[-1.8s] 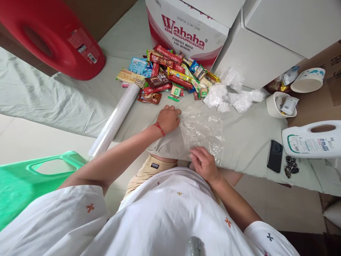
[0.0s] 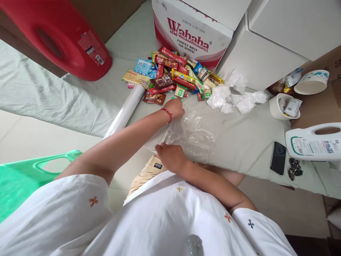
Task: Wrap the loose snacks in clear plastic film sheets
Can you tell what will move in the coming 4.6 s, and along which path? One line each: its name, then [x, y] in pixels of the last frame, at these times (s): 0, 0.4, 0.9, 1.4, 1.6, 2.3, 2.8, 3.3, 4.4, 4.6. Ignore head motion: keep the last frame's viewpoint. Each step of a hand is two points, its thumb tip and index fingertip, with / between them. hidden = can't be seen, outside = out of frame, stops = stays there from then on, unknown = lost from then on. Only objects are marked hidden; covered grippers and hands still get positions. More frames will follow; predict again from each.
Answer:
small green biscuit packet: [207, 93] [207, 93] [207, 93] [207, 93] [207, 93] [211, 87] [182, 128] [182, 128] hidden hidden
small green biscuit packet: [180, 92] [180, 92] [180, 92] [180, 92] [180, 92] [180, 92] [180, 92] [188, 90] [184, 129] [184, 129]
dark brown chocolate packet: [162, 81] [162, 81] [162, 81] [162, 81] [162, 81] [162, 81] [162, 81] [162, 81] [162, 81] [166, 87]
left hand: [180, 112]/[179, 111] [183, 124]/[185, 120] [183, 127]/[185, 115] [178, 125]/[180, 114] [175, 125]/[177, 113] [178, 127]/[174, 112] [174, 124]/[174, 112] [174, 123]/[174, 112] unknown
right hand: [160, 153]/[159, 151] [157, 157]/[153, 156] [215, 127]/[220, 122] [211, 128]/[213, 128] [210, 130]/[213, 130] [202, 94]/[205, 80] [181, 113]/[179, 108] [186, 95]/[185, 85] [170, 90]/[161, 76] [171, 91]/[166, 83]

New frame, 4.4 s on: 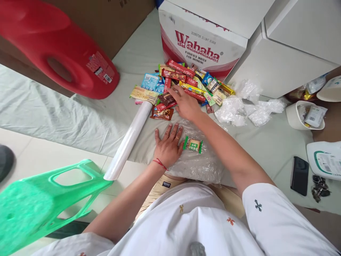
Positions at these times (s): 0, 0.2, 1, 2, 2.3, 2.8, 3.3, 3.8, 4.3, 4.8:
clear plastic film sheet: [200, 158] [200, 158] [200, 158] [200, 158] [199, 157] [189, 159] [192, 164] [201, 162] [204, 164] [196, 162]
dark brown chocolate packet: [168, 100] [174, 103] [185, 102] stops
right hand: [179, 105]/[169, 92] [180, 106]/[174, 98] [209, 87]/[210, 84] [194, 125]/[195, 114] [194, 124]/[195, 125] [193, 155]/[187, 151] [198, 160]/[187, 152] [231, 151]/[228, 147] [234, 154]/[232, 153] [207, 176]/[202, 177]

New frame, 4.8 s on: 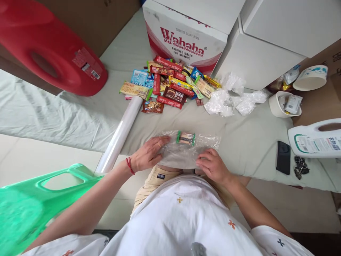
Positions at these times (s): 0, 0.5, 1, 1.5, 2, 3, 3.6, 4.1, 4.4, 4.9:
clear plastic film sheet: [188, 149] [184, 142] [191, 139] [186, 138] [194, 141] [183, 136] [186, 135] [185, 134] [190, 140] [204, 145]
small green biscuit packet: [186, 139] [185, 137] [184, 138] [184, 137] [186, 137] [183, 135] [185, 135] [185, 133] [190, 139] [204, 145]
left hand: [161, 153]/[173, 142] [169, 149]/[171, 145] [168, 135]/[167, 128] [176, 131]/[172, 133] [186, 140]/[192, 135] [181, 138]/[179, 133] [180, 127]/[179, 133] [181, 128]/[186, 128] [191, 135]/[191, 133] [198, 142]/[201, 140]
right hand: [199, 162]/[195, 163] [199, 139]/[198, 141] [217, 125]/[213, 123] [182, 140]/[179, 132] [202, 136]/[202, 127] [183, 128]/[181, 131] [189, 156]/[180, 148] [187, 135]/[183, 129] [191, 140]/[189, 133] [210, 143]/[211, 138]

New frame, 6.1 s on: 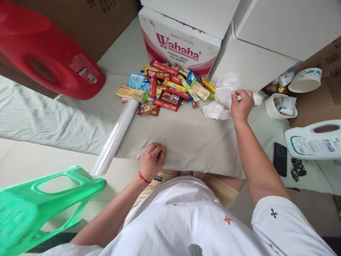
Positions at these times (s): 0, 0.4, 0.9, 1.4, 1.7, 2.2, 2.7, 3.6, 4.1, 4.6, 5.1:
clear plastic film sheet: [226, 95] [194, 140] [200, 148] [218, 135] [214, 135] [208, 135] [209, 138] [197, 141] [199, 145] stops
left hand: [163, 150]/[167, 151] [194, 147]/[191, 138] [198, 148]/[195, 143] unknown
right hand: [233, 93]/[232, 94] [199, 141]/[199, 140] [200, 142]/[200, 142] [224, 138]/[226, 141] [220, 142]/[222, 143] [223, 145]/[224, 139] [206, 144]/[206, 145] [201, 152]/[198, 151] [221, 138]/[222, 139] [227, 134]/[221, 135] [221, 142]/[219, 144]

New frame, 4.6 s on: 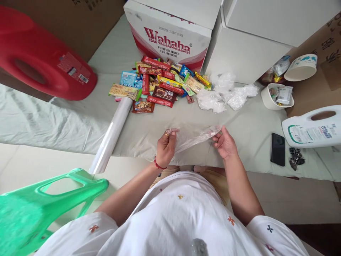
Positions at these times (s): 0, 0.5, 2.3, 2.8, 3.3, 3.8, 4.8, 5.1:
clear plastic film sheet: [194, 137] [195, 136] [179, 146] [184, 145] [185, 136] [190, 132] [182, 132] [182, 132]
yellow cracker packet with green ends: [194, 84] [194, 84] [194, 84] [194, 84] [194, 84] [194, 84] [192, 79] [199, 78]
pale green stick packet: [185, 85] [185, 85] [185, 85] [185, 85] [185, 85] [185, 85] [186, 78] [176, 99]
left hand: [175, 131]/[178, 132] [174, 132]/[177, 134] [147, 146]/[149, 142] [168, 124]/[170, 127] [174, 131]/[178, 128] [177, 128]/[172, 115] [171, 128]/[171, 117] [171, 128]/[171, 116]
right hand: [222, 126]/[217, 128] [216, 134]/[215, 137] [188, 130]/[187, 133] [186, 127]/[189, 132] [200, 126]/[202, 131] [209, 132]/[212, 130] [191, 83]/[197, 79] [200, 86]/[205, 73]

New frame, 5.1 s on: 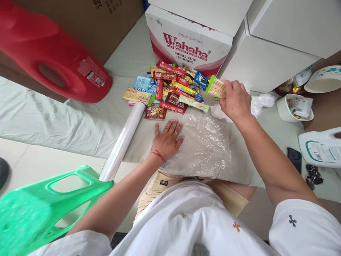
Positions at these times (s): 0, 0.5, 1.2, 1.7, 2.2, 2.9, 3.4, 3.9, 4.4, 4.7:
clear plastic film sheet: [202, 147] [202, 147] [202, 147] [202, 147] [202, 147] [202, 147] [202, 147] [197, 163] stops
yellow cracker packet with green ends: [217, 88] [195, 141] [195, 141] [195, 141] hidden hidden hidden hidden hidden hidden
yellow cracker packet with green ends: hidden [219, 92] [230, 97] [195, 139] [193, 143] [195, 140] stops
small folded plastic film: [234, 118] [234, 118] [234, 118] [234, 118] [234, 118] [226, 115] [237, 112] stops
right hand: [217, 96]/[223, 83] [211, 109]/[213, 107] [232, 103]/[234, 99] [197, 150]/[194, 134] [195, 150]/[193, 140] [223, 112]/[223, 109] [198, 120]/[196, 112] [199, 127]/[198, 128] [212, 144]/[204, 141] [216, 147]/[206, 145]

